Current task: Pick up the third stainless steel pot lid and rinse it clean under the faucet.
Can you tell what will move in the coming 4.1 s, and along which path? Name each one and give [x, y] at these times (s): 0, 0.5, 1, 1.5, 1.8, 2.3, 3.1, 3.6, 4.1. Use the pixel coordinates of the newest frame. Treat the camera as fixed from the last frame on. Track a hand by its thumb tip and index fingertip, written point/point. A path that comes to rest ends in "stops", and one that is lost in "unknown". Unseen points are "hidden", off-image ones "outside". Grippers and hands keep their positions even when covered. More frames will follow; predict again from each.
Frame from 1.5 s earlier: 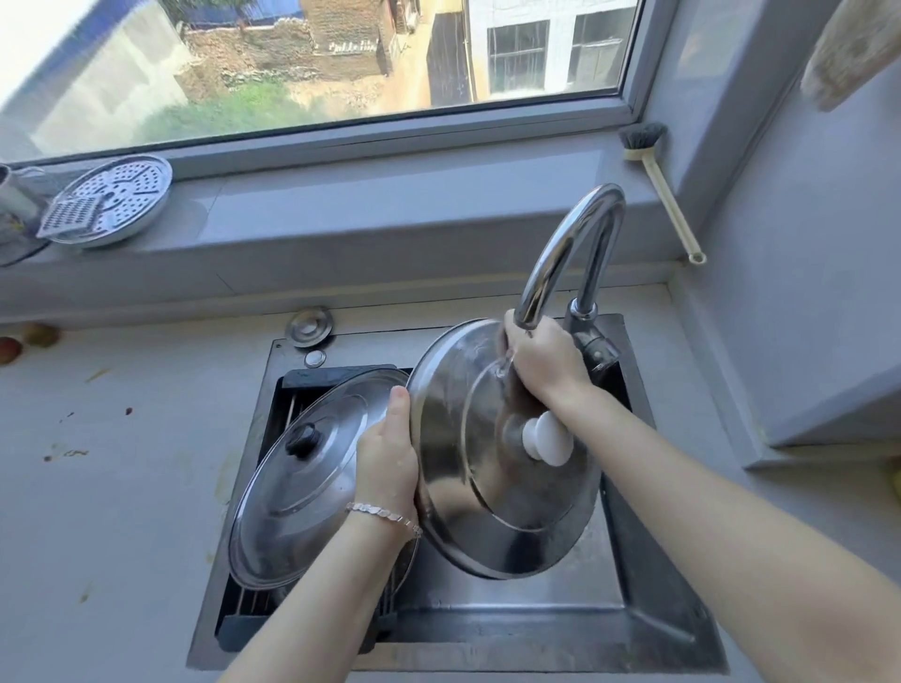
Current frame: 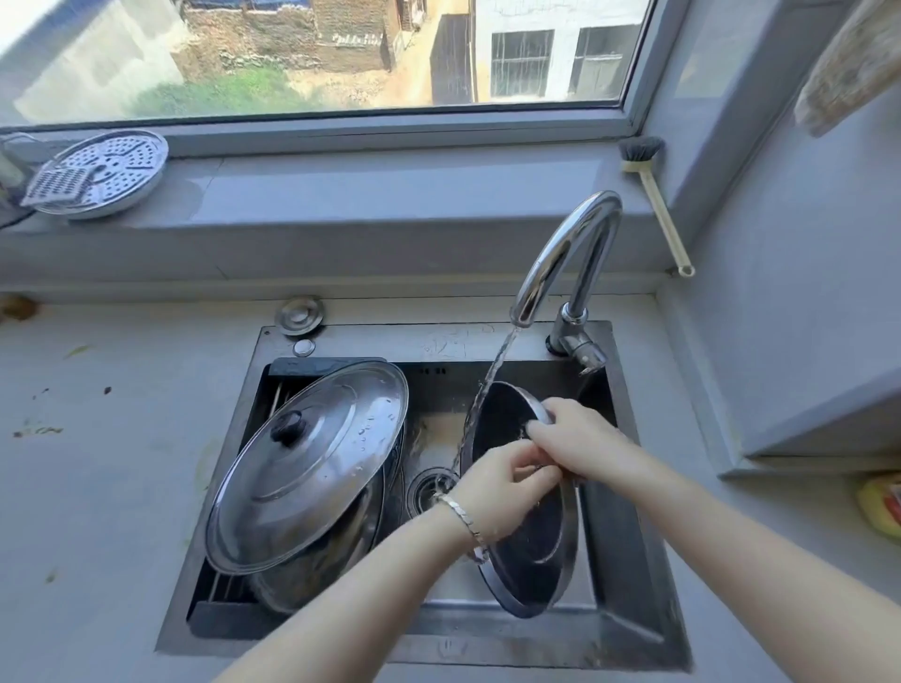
stainless steel pot lid with white knob: [521, 500] [509, 476] [555, 467] [509, 491] [506, 495] [523, 471] [503, 524] [270, 504] [249, 502]
left hand: [556, 466]/[571, 472] [422, 452]/[431, 432] [446, 494]/[457, 504] [396, 479]/[408, 490] [401, 475]/[399, 474] [470, 433]/[471, 452] [350, 491]/[353, 489] [190, 496]/[186, 478] [203, 510]/[187, 491]
right hand: [528, 423]/[532, 428] [592, 534]/[598, 515] [625, 382]/[618, 415] [572, 385]/[566, 380] [540, 398]/[549, 369] [547, 498]/[540, 470] [527, 446]/[507, 427] [332, 441]/[332, 431] [302, 465]/[327, 465]

